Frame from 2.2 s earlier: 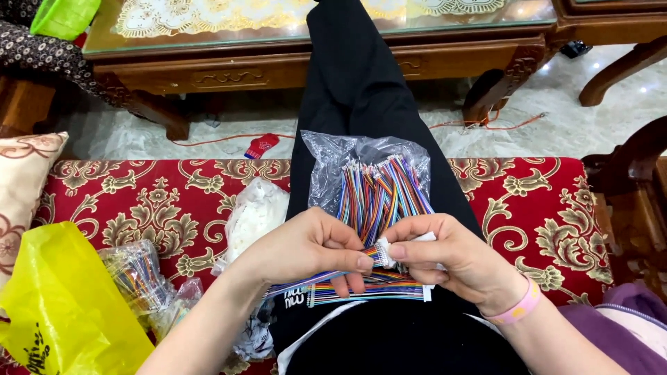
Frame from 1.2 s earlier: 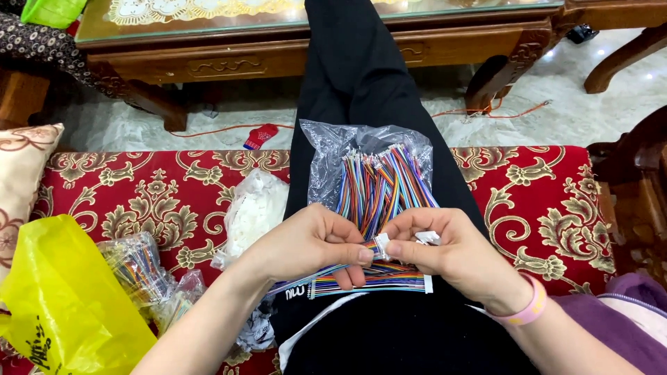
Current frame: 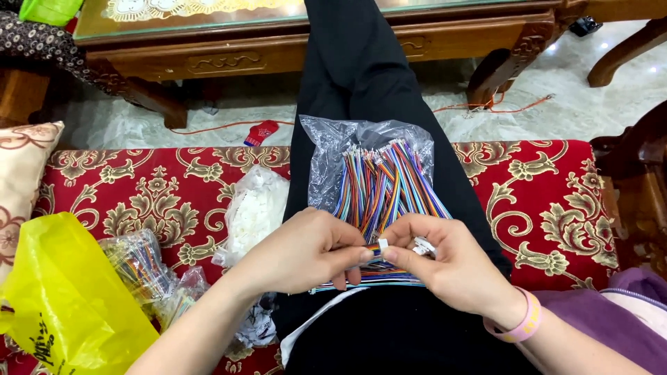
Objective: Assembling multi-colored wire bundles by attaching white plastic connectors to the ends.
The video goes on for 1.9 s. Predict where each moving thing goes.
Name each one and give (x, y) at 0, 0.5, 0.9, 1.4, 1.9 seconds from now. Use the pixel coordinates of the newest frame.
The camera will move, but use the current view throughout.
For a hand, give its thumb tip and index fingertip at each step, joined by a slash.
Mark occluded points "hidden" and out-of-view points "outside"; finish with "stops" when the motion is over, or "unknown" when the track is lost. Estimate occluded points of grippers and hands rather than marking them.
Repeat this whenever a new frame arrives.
multi-colored wire bundle: (331, 268) (339, 251) (339, 250) (345, 247) (364, 251)
white plastic connector: (384, 248) (391, 239) (389, 236) (394, 237) (422, 255)
small bunch of white plastic connectors: (422, 247) (433, 237) (431, 237) (439, 234) (484, 216)
left hand: (373, 255)/(356, 280) (379, 250)/(346, 260) (384, 245)/(356, 261) (380, 244)/(358, 255) (410, 274)/(405, 272)
right hand: (383, 252)/(384, 254) (392, 238)/(393, 238) (390, 237)/(387, 237) (396, 237)/(393, 234) (439, 223)/(441, 221)

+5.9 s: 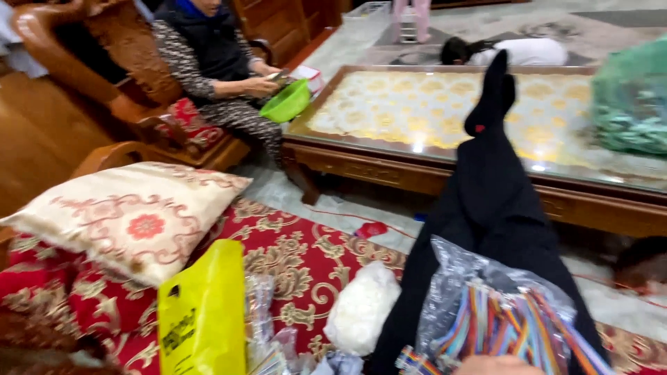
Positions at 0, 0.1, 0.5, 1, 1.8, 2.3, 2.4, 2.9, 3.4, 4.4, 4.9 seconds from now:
multi-colored wire bundle: hidden (570, 346) (598, 313) (544, 308) (499, 310) (488, 326) (493, 348) outside outside outside (489, 371)
small bunch of white plastic connectors: hidden hidden hidden outside outside outside outside (601, 359) (604, 354) (599, 360) (591, 361)

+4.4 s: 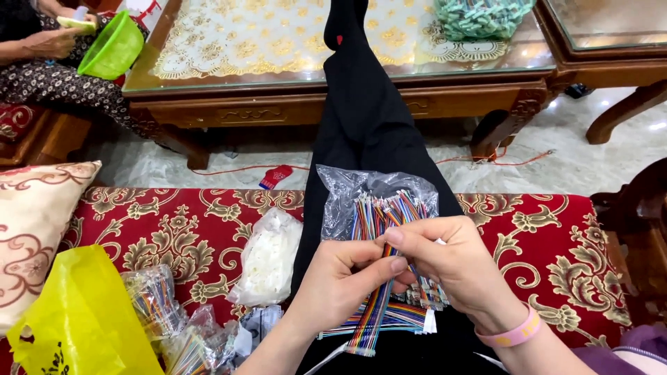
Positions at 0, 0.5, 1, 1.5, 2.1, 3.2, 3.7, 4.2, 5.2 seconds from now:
multi-colored wire bundle: (375, 298) (364, 285) (376, 297) (357, 299) (346, 304) (326, 303) (330, 306) (333, 300) (348, 289)
white plastic connector: hidden hidden (410, 240) (393, 238) (379, 270) (387, 282) (387, 284) (382, 283) (393, 277)
small bunch of white plastic connectors: (441, 242) (439, 242) (434, 268) (422, 272) (426, 292) (420, 274) (421, 277) (417, 280) (426, 281)
left hand: (404, 263)/(411, 274) (393, 251)/(399, 259) (408, 265)/(415, 276) (387, 273)/(397, 276) (391, 296)/(401, 294) (375, 296)/(372, 304) (380, 300)/(372, 309) (379, 295)/(370, 310) (385, 286)/(356, 299)
right hand: (387, 234)/(386, 262) (394, 230)/(379, 243) (408, 223)/(386, 217) (394, 237)/(373, 223) (388, 269)/(371, 263) (393, 281)/(382, 277) (389, 281)/(383, 278) (380, 285)/(381, 288) (394, 279)/(394, 280)

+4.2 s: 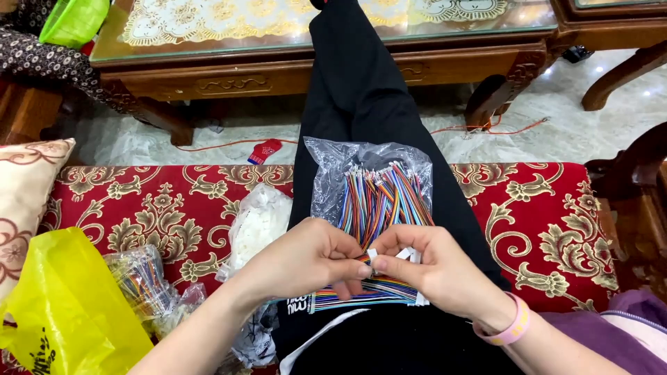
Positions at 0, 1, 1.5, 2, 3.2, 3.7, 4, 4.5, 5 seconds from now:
multi-colored wire bundle: (321, 279) (337, 267) (344, 271) (380, 277) (378, 284) (378, 284) (378, 284) hidden hidden
white plastic connector: (373, 258) (385, 252) (397, 257) (432, 289) hidden hidden hidden hidden hidden
multi-colored wire bundle: hidden hidden hidden hidden (402, 226) (387, 200) (381, 207) (360, 224) (367, 277)
small bunch of white plastic connectors: (410, 255) (419, 256) (435, 257) hidden (468, 292) (440, 264) (446, 263) (424, 282) (445, 214)
left hand: (370, 271)/(360, 287) (377, 262)/(346, 277) (384, 272)/(368, 289) (396, 286)/(404, 270) (414, 237)/(436, 226) (417, 245)/(389, 267) (384, 193)/(401, 188) (339, 166)/(362, 161) (404, 239)/(413, 246)
right hand: (371, 261)/(372, 263) (386, 254)/(386, 255) (399, 260)/(398, 258) (445, 250)/(468, 269) (447, 261)/(418, 284) (400, 259)/(434, 301) (402, 257)/(427, 293) (379, 292)/(421, 310) (396, 205)/(388, 209)

